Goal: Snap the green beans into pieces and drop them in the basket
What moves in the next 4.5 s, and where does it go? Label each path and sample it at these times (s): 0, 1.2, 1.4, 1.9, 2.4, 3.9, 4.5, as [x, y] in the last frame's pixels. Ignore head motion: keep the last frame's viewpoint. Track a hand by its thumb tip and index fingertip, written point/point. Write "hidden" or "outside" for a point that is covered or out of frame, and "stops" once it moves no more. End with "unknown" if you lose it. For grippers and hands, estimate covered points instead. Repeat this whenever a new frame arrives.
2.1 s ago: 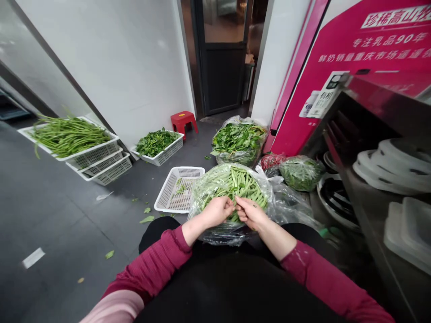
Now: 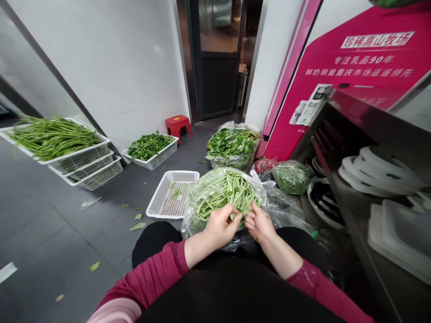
handful of green bean pieces: [248, 214] [242, 235] [242, 234] [258, 236] [244, 220] [251, 241] [250, 234]
left hand: [239, 213]/[237, 215] [236, 226]/[233, 227] [223, 211]/[223, 211] [237, 218]/[234, 220] [226, 217]/[221, 225] [239, 222]/[232, 228] [243, 226]/[245, 227]
right hand: [253, 200]/[252, 210] [233, 221]/[236, 231] [241, 218]/[239, 231] [250, 220]/[248, 222] [236, 220]/[239, 224] [244, 222]/[246, 230] [243, 219]/[247, 228]

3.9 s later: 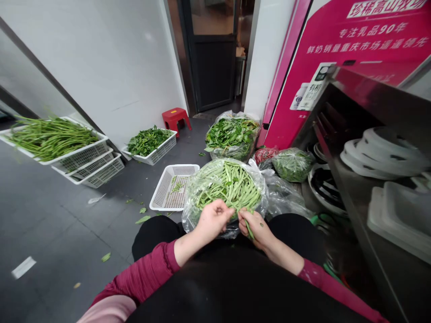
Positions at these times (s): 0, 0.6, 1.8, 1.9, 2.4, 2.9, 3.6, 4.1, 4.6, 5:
handful of green bean pieces: [248, 228] [247, 222] [244, 218] [245, 205] [247, 223] [253, 215] [261, 221] [236, 211] [251, 225] [256, 219]
left hand: [235, 211]/[229, 217] [240, 215]/[242, 215] [232, 217]/[231, 221] [227, 214]/[227, 219] [227, 182]/[228, 187] [250, 228]/[248, 224] [241, 205]/[236, 209] [234, 223]/[232, 227] [224, 180]/[232, 187] [230, 189]/[228, 192]
right hand: [241, 210]/[243, 218] [240, 208]/[244, 216] [238, 201]/[239, 208] [235, 200]/[238, 205] [237, 212]/[240, 221] [245, 202]/[246, 208] [253, 206]/[252, 205] [233, 196]/[233, 200] [242, 216]/[236, 213] [246, 200]/[246, 206]

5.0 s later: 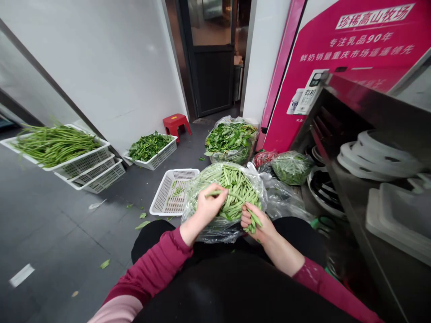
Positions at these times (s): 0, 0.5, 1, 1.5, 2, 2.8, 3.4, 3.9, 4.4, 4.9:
handful of green bean pieces: [254, 222] [249, 226] [251, 224] [248, 239] [256, 227] [250, 226] [253, 227] [247, 235] [251, 238] [256, 242]
left hand: [228, 192]/[226, 194] [238, 203]/[235, 206] [237, 218]/[234, 222] [236, 230]/[229, 235] [224, 211]/[222, 213] [226, 218]/[230, 209] [231, 200]/[227, 204] [236, 208]/[235, 207] [243, 222]/[240, 225] [229, 243]/[228, 244]
right hand: [244, 203]/[244, 209] [240, 209]/[235, 214] [244, 205]/[244, 209] [237, 235]/[237, 234] [248, 216]/[249, 216] [240, 219]/[238, 216] [245, 209]/[247, 215] [237, 220]/[234, 224] unknown

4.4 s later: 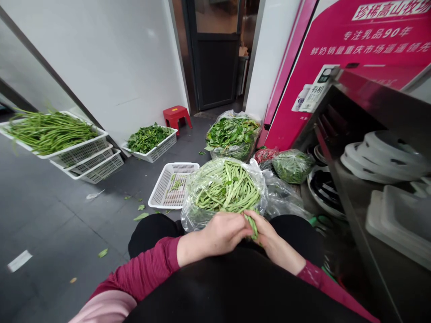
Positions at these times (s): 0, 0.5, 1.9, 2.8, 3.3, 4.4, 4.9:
handful of green bean pieces: [251, 236] [256, 239] [176, 187] stops
bunch of long green beans: hidden hidden hidden [219, 196] [215, 202] [216, 179] [232, 183]
left hand: [246, 220]/[242, 223] [230, 240]/[228, 241] [247, 210]/[244, 203] [227, 184]/[224, 189] [223, 188]/[222, 194] [227, 184]/[224, 186] [242, 193]/[235, 195]

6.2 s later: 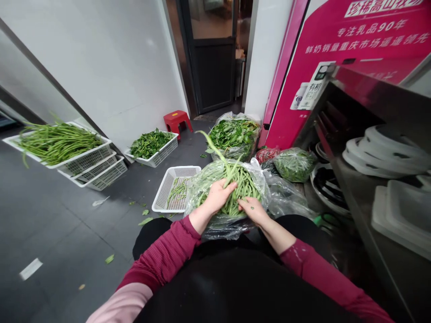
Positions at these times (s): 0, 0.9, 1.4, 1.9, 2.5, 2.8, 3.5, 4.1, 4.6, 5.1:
handful of green bean pieces: [242, 205] [247, 221] [245, 219] [249, 223] [250, 218] [245, 216] [249, 220] [239, 226] [242, 228] [257, 219]
bunch of long green beans: [226, 174] [210, 186] [223, 202] [223, 199] [224, 196] [223, 205] hidden hidden hidden hidden
left hand: [236, 184]/[235, 188] [218, 175]/[217, 182] [235, 197]/[230, 203] unknown

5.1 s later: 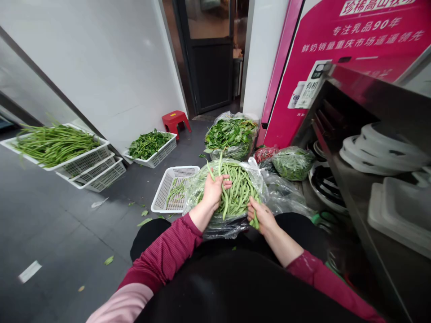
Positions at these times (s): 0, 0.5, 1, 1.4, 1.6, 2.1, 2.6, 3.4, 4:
handful of green bean pieces: [255, 218] [244, 215] [250, 218] [248, 219] [251, 225] [251, 220] [248, 227] [252, 220] [241, 228]
bunch of long green beans: [222, 184] [221, 185] [230, 202] [224, 206] [221, 207] [234, 216] [226, 197] hidden hidden
left hand: [222, 175]/[213, 168] [221, 175]/[222, 178] [233, 198]/[234, 199] [237, 197]/[235, 204] [229, 191]/[226, 194] [234, 215]/[235, 219] [232, 197]/[229, 203] [220, 177]/[214, 181] [218, 168]/[220, 175]
right hand: [249, 199]/[249, 205] [234, 204]/[234, 210] [243, 200]/[244, 208] [238, 202]/[236, 205] [237, 208]/[234, 212] [243, 202]/[246, 205] [236, 209]/[234, 212] [244, 205]/[244, 206] [230, 218]/[227, 219]

